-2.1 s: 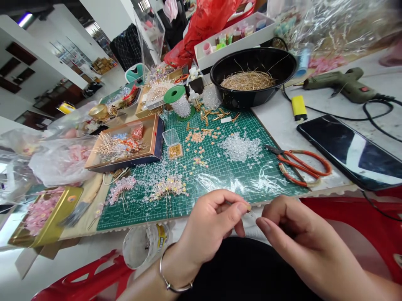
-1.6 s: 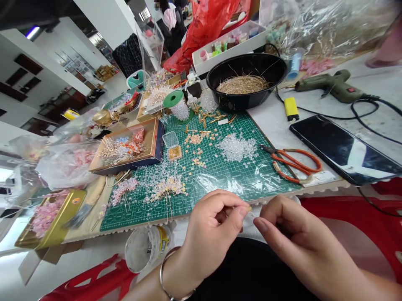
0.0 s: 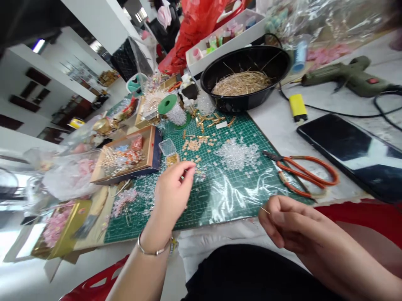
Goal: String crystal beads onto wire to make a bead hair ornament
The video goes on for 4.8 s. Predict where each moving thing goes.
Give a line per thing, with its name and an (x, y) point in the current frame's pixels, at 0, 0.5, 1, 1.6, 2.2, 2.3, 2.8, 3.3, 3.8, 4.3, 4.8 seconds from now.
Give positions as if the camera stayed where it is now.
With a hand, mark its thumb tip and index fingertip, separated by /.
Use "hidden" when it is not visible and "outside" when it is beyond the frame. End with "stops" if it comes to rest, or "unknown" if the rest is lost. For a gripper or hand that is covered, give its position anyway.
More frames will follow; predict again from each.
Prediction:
thin gold wire with beaded ornament: (266, 211) (252, 222) (248, 226) (248, 274) (252, 278) (251, 277) (253, 280) (253, 282) (248, 271) (255, 283) (265, 298)
left hand: (191, 170)/(195, 166) (171, 160)/(172, 163) (164, 154)/(168, 157) (248, 281)/(243, 275) (251, 274)/(253, 274) (251, 278)/(253, 275) (254, 287)/(252, 272) (253, 290)/(252, 276) (245, 279)/(255, 272) (234, 291)/outside (202, 242)/(238, 230)
right hand: (267, 212)/(277, 229) (253, 224)/(265, 238) (250, 228)/(262, 249) (247, 282)/(264, 297) (254, 272)/outside (254, 269)/outside (253, 279)/outside (252, 279)/outside (247, 275)/(256, 296) (246, 290)/(246, 293) (251, 261)/(252, 287)

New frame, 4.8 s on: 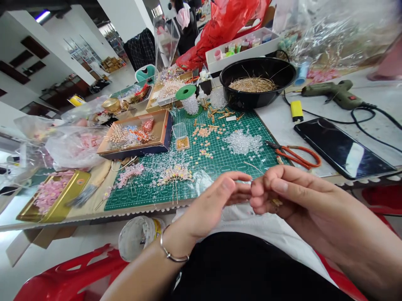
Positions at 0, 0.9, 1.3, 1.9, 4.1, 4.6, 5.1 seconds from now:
thin gold wire with beaded ornament: (275, 201) (250, 211) (245, 212) (234, 203) (231, 203) (248, 210) (249, 219)
left hand: (229, 174)/(251, 178) (244, 192)/(265, 197) (266, 232)/(266, 201) (252, 208)/(252, 205) (246, 210)/(249, 203) (243, 207)/(242, 205) (249, 223)/(245, 224)
right hand: (268, 178)/(268, 192) (275, 151)/(277, 158) (279, 156)/(283, 162) (294, 185)/(296, 200) unknown

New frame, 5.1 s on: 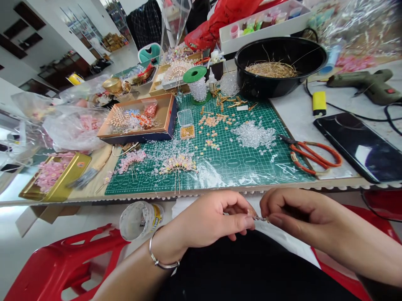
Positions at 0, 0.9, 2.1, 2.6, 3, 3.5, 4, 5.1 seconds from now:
thin gold wire with beaded ornament: (259, 218) (257, 210) (252, 203) (253, 203) (248, 188) (241, 177) (239, 176) (224, 174)
left hand: (261, 224)/(255, 222) (259, 209)/(255, 221) (255, 202)/(251, 213) (257, 202)/(251, 213) (249, 186)/(251, 196) (241, 178)/(246, 190) (239, 177)/(244, 185) (225, 175)/(229, 181)
right hand: (266, 214)/(273, 226) (267, 202)/(265, 204) (272, 188)/(274, 201) (265, 189)/(264, 199) (275, 179)/(273, 174) (232, 188)/(239, 204) (239, 205)/(233, 207) unknown

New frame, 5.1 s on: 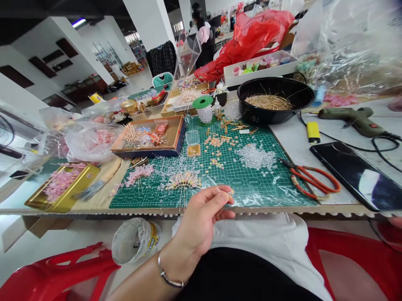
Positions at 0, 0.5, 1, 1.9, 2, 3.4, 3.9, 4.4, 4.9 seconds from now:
thin gold wire with beaded ornament: (231, 193) (260, 219) hidden hidden hidden (252, 206) (257, 206) (262, 205) (267, 205)
left hand: (232, 194)/(235, 200) (257, 226)/(255, 233) unknown

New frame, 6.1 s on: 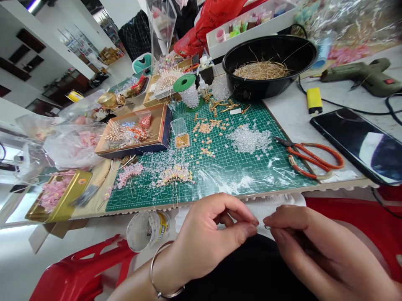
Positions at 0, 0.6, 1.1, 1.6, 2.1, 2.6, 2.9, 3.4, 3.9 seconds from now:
thin gold wire with beaded ornament: (266, 227) (261, 221) (255, 215) (254, 221) (251, 220) (254, 221) (255, 221) (258, 222) (262, 233)
small peach crystal bead: hidden hidden hidden hidden hidden hidden hidden (242, 204) (251, 218)
left hand: (260, 229)/(253, 226) (259, 222)/(258, 221) (249, 213)/(250, 221) (242, 222)/(239, 229) (234, 203)/(235, 208) (208, 154)/(208, 157) (204, 152)/(207, 159) (252, 212)/(237, 207) (261, 228)/(243, 219)
right hand: (278, 231)/(269, 233) (272, 226)/(262, 229) (265, 220)/(257, 222) (258, 230)/(255, 230) (252, 216)/(261, 221) (266, 209)/(269, 222) (263, 212)/(267, 227) (270, 220)/(278, 239) (271, 230)/(281, 252)

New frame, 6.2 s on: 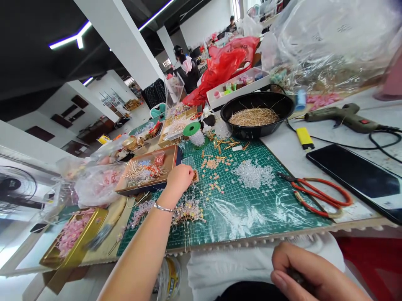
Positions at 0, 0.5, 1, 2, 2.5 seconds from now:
left hand: (194, 175)/(191, 172) (193, 173)/(191, 170) (256, 240)/(252, 241) (282, 288)/(277, 277) (284, 288)/(277, 281)

